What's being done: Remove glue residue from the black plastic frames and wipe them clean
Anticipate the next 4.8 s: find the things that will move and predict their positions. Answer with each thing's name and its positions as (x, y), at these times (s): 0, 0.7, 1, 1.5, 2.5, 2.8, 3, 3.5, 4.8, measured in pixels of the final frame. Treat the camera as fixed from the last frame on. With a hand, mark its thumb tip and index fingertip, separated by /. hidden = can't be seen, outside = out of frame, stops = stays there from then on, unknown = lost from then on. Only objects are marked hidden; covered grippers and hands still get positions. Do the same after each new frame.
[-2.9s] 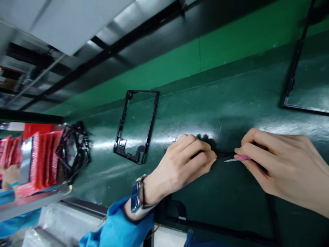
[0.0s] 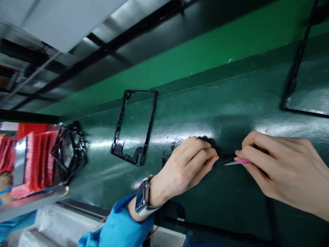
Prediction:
left hand: (215, 157)/(217, 156) (210, 155)/(211, 155) (211, 157)/(212, 154) (206, 163)/(215, 159) (207, 163)/(216, 160) (207, 162)/(215, 158) (206, 161)/(213, 158) (211, 160)/(215, 157) (212, 158)/(214, 157)

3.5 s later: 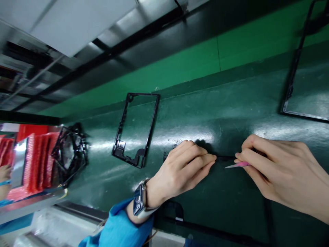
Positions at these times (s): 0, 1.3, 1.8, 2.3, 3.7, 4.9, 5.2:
left hand: (211, 162)/(215, 159) (213, 161)/(214, 159) (212, 158)/(215, 159) (211, 165)/(214, 163) (201, 164)/(211, 160) (200, 163)/(211, 160) (201, 160)/(209, 161)

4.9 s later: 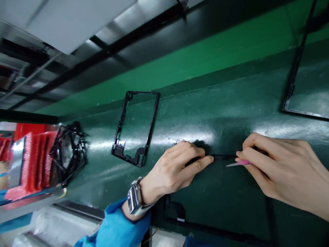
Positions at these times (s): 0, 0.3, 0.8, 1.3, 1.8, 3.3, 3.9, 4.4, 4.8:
left hand: (201, 162)/(212, 158) (202, 159)/(210, 159) (213, 157)/(214, 157) (209, 157)/(210, 156) (206, 157)/(208, 158) (206, 156)/(208, 163) (205, 166)/(210, 159) (208, 161)/(211, 157) (205, 158)/(208, 161)

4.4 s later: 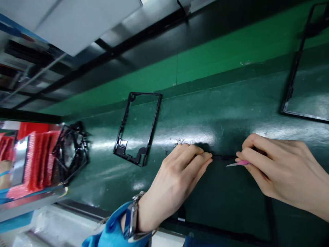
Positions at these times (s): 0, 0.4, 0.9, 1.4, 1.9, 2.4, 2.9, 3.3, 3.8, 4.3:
black plastic tablet frame: (218, 194) (219, 195) (218, 193) (218, 194) (204, 193) (203, 192) (203, 193) (202, 193) (201, 197) (203, 201)
pink tweezers: (242, 163) (242, 163) (242, 163) (243, 162) (239, 187) (239, 187) (239, 187) stops
left hand: (208, 161)/(212, 157) (206, 158)/(208, 161) (201, 162)/(204, 166) (205, 159)/(204, 158) (206, 166)/(211, 162) (205, 165)/(207, 164) (204, 160)/(209, 164) (201, 162)/(206, 169) (202, 169)/(208, 177) (206, 171)/(209, 176)
right hand: (251, 154)/(249, 162) (251, 153)/(249, 162) (251, 155)/(251, 163) (247, 154)/(248, 161) (245, 178)/(244, 190) (246, 179)/(242, 187) (246, 178)/(246, 191) (244, 177)/(242, 186) (240, 177)/(247, 190) (241, 175)/(247, 190)

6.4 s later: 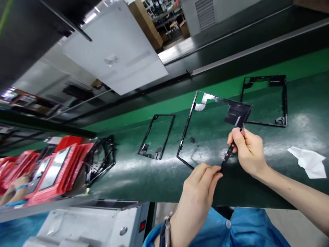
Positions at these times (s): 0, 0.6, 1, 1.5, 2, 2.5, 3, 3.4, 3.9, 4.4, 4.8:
black plastic tablet frame: (213, 136) (213, 133) (215, 135) (222, 133) (232, 123) (239, 112) (232, 111) (233, 112) (222, 107) (227, 111) (229, 114)
pink tweezers: (243, 130) (248, 125) (248, 127) (248, 128) (257, 131) (238, 142) (235, 149) (234, 147) (216, 144) stops
left hand: (217, 174)/(222, 171) (211, 174)/(213, 179) (180, 162)/(183, 167) (191, 159)/(195, 154) (224, 164)/(225, 174) (212, 155)/(215, 160) (212, 155)/(214, 160) (211, 154)/(215, 160) (203, 147)/(206, 149) (209, 151)/(212, 153) (211, 152)/(211, 155)
right hand: (233, 129)/(229, 145) (239, 122)/(234, 139) (238, 121)/(234, 139) (238, 123)/(236, 140) (244, 126)/(238, 140) (226, 141)/(222, 150) (228, 146)/(221, 150) (227, 146)/(221, 151) (216, 152)/(216, 144) (219, 145)/(214, 150) (219, 147)/(213, 150)

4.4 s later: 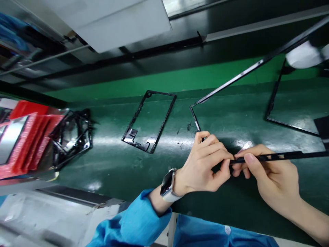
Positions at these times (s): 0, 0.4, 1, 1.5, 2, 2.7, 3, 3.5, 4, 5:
black plastic tablet frame: (272, 106) (276, 111) (278, 111) (276, 110) (275, 110) (276, 113) (276, 113) (278, 111) (277, 112) (286, 112)
left hand: (227, 159)/(232, 163) (231, 162)/(231, 166) (232, 160)/(232, 164) (232, 159)/(230, 164) (231, 160)/(233, 162) (228, 155)/(230, 160) (227, 155)/(228, 160) (228, 155)/(227, 157) (233, 157)/(232, 161) (233, 158)/(234, 155)
right hand: (244, 155)/(237, 161) (244, 157)/(236, 161) (245, 158)/(238, 160) (242, 159)/(237, 161) (244, 157)/(239, 159) (244, 157)/(237, 158) (247, 157)/(238, 157) (250, 154)/(242, 156) (249, 155)/(241, 157) (256, 156)/(247, 156)

